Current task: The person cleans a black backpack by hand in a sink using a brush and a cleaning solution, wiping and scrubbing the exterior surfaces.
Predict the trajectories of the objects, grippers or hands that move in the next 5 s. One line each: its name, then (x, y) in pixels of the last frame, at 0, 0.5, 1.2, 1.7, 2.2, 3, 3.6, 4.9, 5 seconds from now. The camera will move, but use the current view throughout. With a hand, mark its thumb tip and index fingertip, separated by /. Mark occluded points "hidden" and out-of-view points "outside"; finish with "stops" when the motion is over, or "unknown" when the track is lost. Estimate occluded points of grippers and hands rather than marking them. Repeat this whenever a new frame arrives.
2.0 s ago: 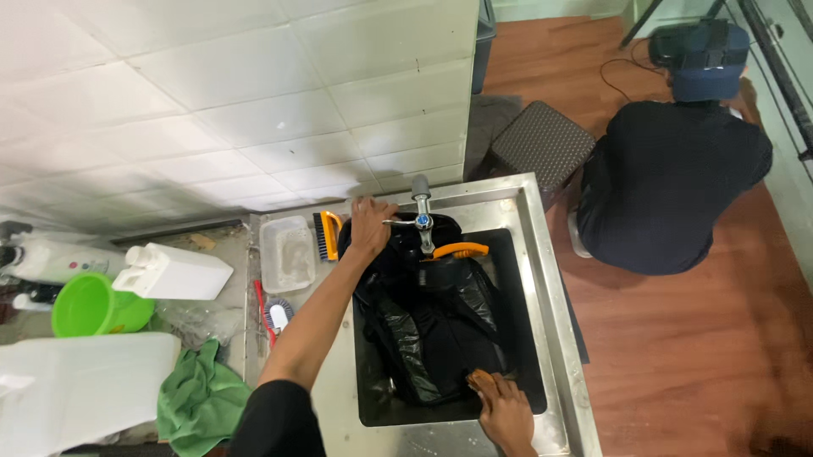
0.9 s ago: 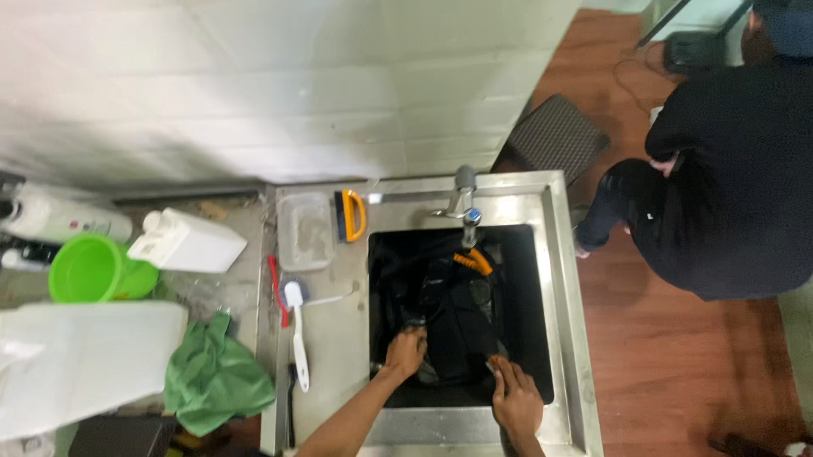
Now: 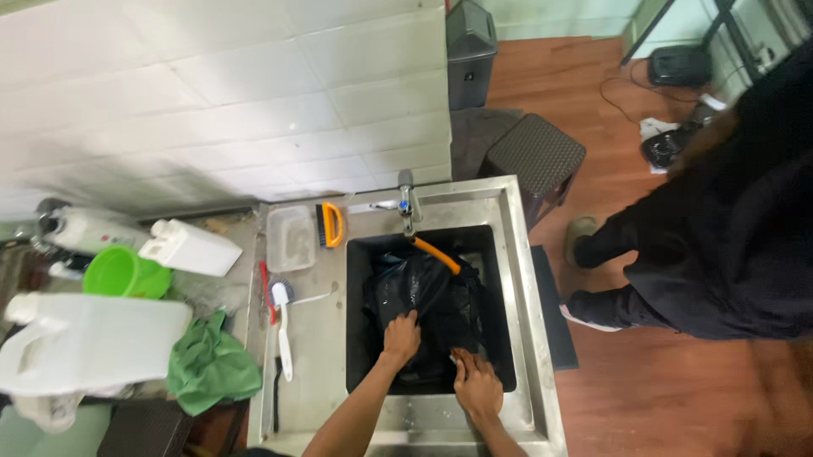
black backpack: (426, 305) (405, 309) (406, 326) (418, 309) (416, 302) (414, 284) stops
small wooden scrub brush: (457, 359) (458, 358) (463, 379) outside (501, 404) (450, 339) (468, 354) (456, 342) (456, 342)
orange faucet hose: (437, 254) (437, 254) (437, 254) (437, 254) (437, 254) (437, 254) (434, 275) (388, 302) (388, 302)
left hand: (416, 325)/(413, 316) (377, 315)/(387, 320) (355, 312)/(361, 308) (384, 235)/(390, 228) (383, 227)/(379, 201) (435, 290)/(439, 278) (453, 296)/(458, 302) (409, 310)/(404, 309) (410, 310)/(407, 310)
right hand: (460, 363)/(461, 350) (459, 361)/(461, 352) (466, 385)/(476, 366) outside (508, 402)/(519, 392) (455, 331)/(456, 327) (479, 347)/(476, 346) (465, 340)/(461, 337) (465, 339)/(461, 337)

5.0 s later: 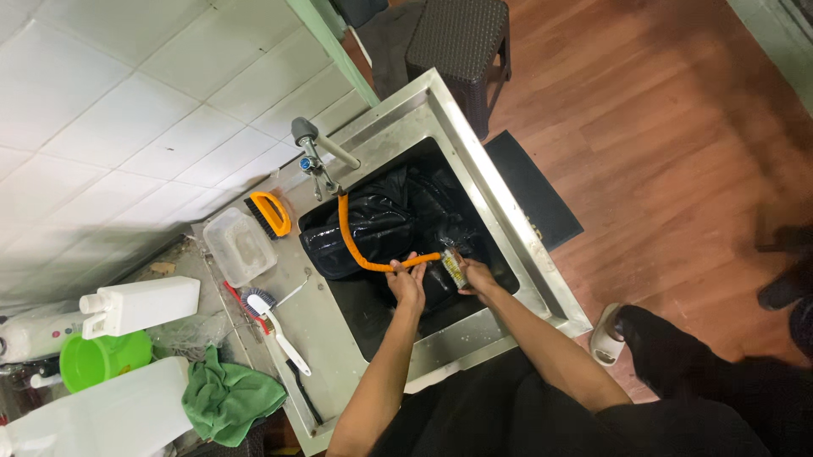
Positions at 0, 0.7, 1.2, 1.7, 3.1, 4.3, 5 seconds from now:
small wooden scrub brush: (453, 268) (454, 273) (462, 260) (458, 269) (461, 270) (465, 257) (432, 228)
orange faucet hose: (366, 264) (367, 263) (381, 260) (373, 247) (376, 252) (396, 212) (396, 212)
chrome faucet lever: (314, 182) (314, 182) (314, 182) (314, 182) (314, 182) (284, 166) (289, 181)
left hand: (392, 261)/(391, 261) (393, 256)/(392, 257) (409, 273)/(406, 272) (395, 252)/(394, 255) (403, 251)/(401, 254) (286, 159)/(288, 156) (373, 336)/(374, 330)
right hand: (460, 262)/(457, 260) (459, 261)/(457, 258) (467, 254)/(465, 254) (467, 264)/(465, 262) (468, 263)/(465, 261) (469, 253)/(464, 260) (427, 252)/(442, 216)

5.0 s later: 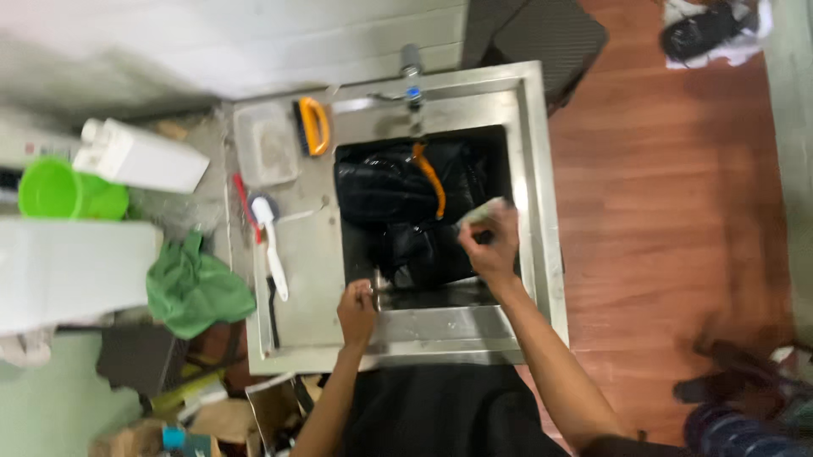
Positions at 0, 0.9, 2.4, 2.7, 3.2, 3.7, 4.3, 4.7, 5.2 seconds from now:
black backpack: (409, 209) (409, 209) (415, 222) (416, 228) (398, 252) (401, 247) (393, 252) (381, 244) (397, 250)
small wooden scrub brush: (481, 215) (270, 137) (464, 281) (457, 281) (392, 227) (367, 271) (380, 226) (392, 251) (444, 266)
left hand: (366, 288)/(369, 284) (361, 308)/(347, 275) (373, 208)/(400, 197) (391, 208)/(391, 206) (355, 262)/(362, 247) (361, 280)/(362, 237) (361, 285)/(365, 255) (338, 265)/(338, 250) (389, 299)/(411, 285)
right hand: (465, 234)/(498, 208) (278, 151)/(267, 136) (455, 283)/(482, 260) (450, 273)/(472, 259) (383, 244)/(378, 230) (386, 274)/(361, 262) (383, 248)/(377, 229) (400, 271)/(380, 254) (448, 262)/(447, 260)

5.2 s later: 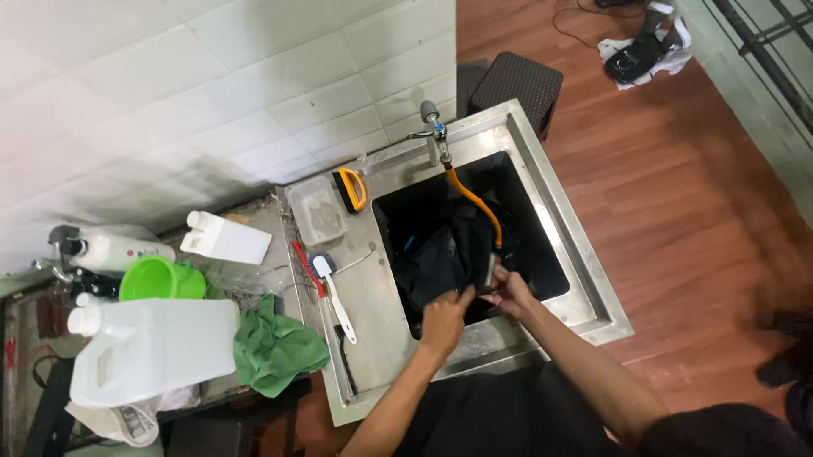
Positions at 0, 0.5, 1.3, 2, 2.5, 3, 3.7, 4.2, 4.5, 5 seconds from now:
small wooden scrub brush: (492, 270) (449, 316) (473, 288) (485, 279) (440, 282) (437, 305) (472, 325) (496, 285) (498, 278) (461, 308)
left hand: (455, 303)/(471, 285) (481, 349)/(479, 335) (464, 354)/(467, 334) (451, 361)/(461, 344) (452, 366)/(466, 353) (451, 358)/(464, 349) (442, 357)/(453, 354) stops
right hand: (495, 267)/(493, 265) (461, 323)/(446, 311) (488, 297)/(473, 288) (484, 297)/(490, 287) (446, 302)/(447, 279) (445, 311)/(442, 300) (483, 337)/(468, 322) (497, 309)/(481, 289) (502, 297)/(495, 279) (466, 321)/(454, 308)

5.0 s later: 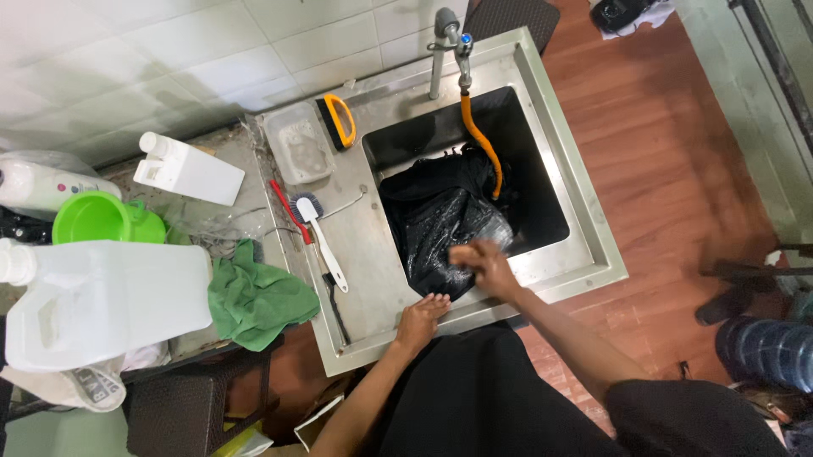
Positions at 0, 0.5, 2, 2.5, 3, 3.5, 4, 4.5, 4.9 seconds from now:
small wooden scrub brush: (464, 255) (435, 267) (460, 298) (481, 264) (450, 288) (462, 254) (487, 234) (444, 278) (444, 281)
left hand: (437, 310)/(454, 307) (444, 316)/(445, 308) (430, 268)/(425, 266) (429, 269)/(422, 268) (424, 275)/(417, 273) stops
right hand: (470, 269)/(456, 255) (435, 290)/(431, 264) (470, 297)/(452, 288) (492, 299)/(469, 270) (470, 286)/(457, 260) (479, 275)/(464, 257) (474, 259)/(476, 239) (449, 291)/(443, 275) (455, 287)/(445, 280)

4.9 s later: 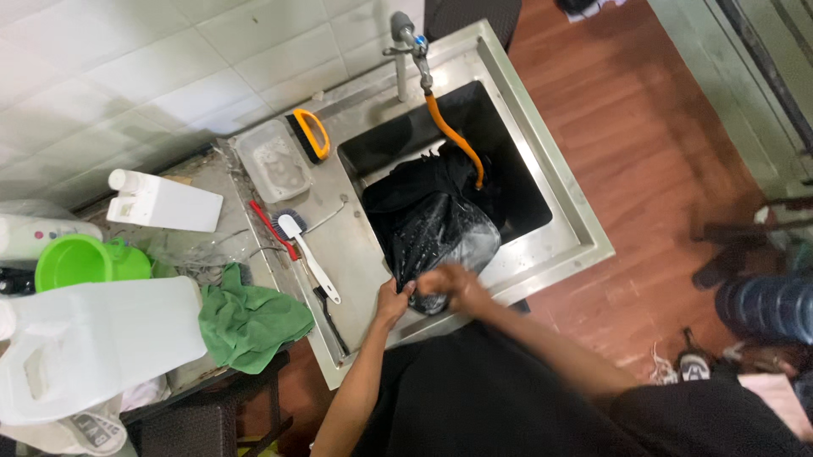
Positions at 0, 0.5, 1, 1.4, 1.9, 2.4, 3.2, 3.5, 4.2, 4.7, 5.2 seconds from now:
black backpack: (432, 228) (424, 229) (432, 208) (431, 233) (433, 228) (428, 238) (433, 228) (429, 229) (437, 218) (449, 204) (456, 214)
small wooden scrub brush: (432, 282) (475, 225) (422, 284) (443, 285) (444, 276) (476, 234) (424, 294) (436, 289) (432, 262) (428, 227) (425, 211)
left hand: (410, 279)/(410, 278) (411, 279)/(409, 281) (408, 276)/(407, 279) (416, 285)/(417, 283) (417, 284)/(417, 281) (416, 287)/(417, 283) (409, 274)/(410, 276) (405, 275)/(404, 280) (422, 276)/(419, 283) (447, 254)/(444, 256) (463, 264)/(440, 266)
right hand: (443, 286)/(432, 280) (465, 248)/(455, 237) (446, 277)/(425, 272) (456, 290)/(438, 277) (466, 297)/(447, 274) (482, 260)/(466, 246) (443, 296)/(429, 283) (456, 294)/(437, 279) (446, 269)/(431, 254) (445, 232)/(433, 227) (436, 221)/(425, 215)

